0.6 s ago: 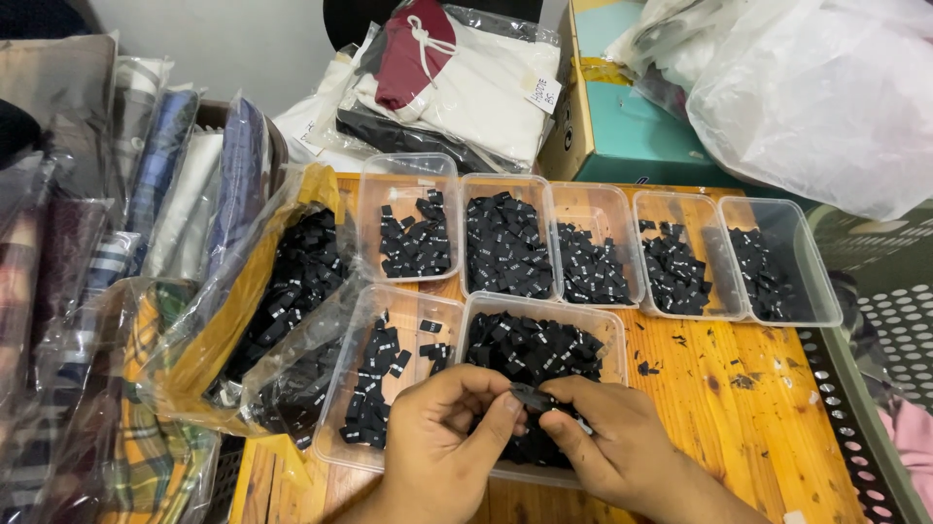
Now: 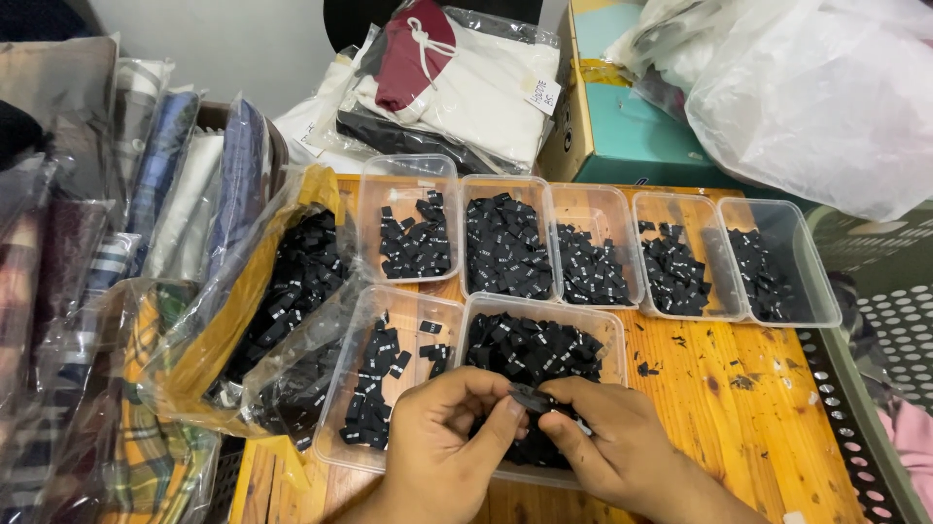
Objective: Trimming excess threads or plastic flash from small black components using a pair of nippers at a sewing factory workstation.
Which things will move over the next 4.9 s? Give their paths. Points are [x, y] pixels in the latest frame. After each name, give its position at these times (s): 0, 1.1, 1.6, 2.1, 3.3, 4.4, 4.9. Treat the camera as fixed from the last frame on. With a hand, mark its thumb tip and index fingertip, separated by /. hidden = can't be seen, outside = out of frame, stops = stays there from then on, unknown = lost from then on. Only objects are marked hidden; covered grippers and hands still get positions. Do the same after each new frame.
left hand: [520, 400]/[520, 400] [512, 388]/[515, 382] [511, 395]/[508, 383] stops

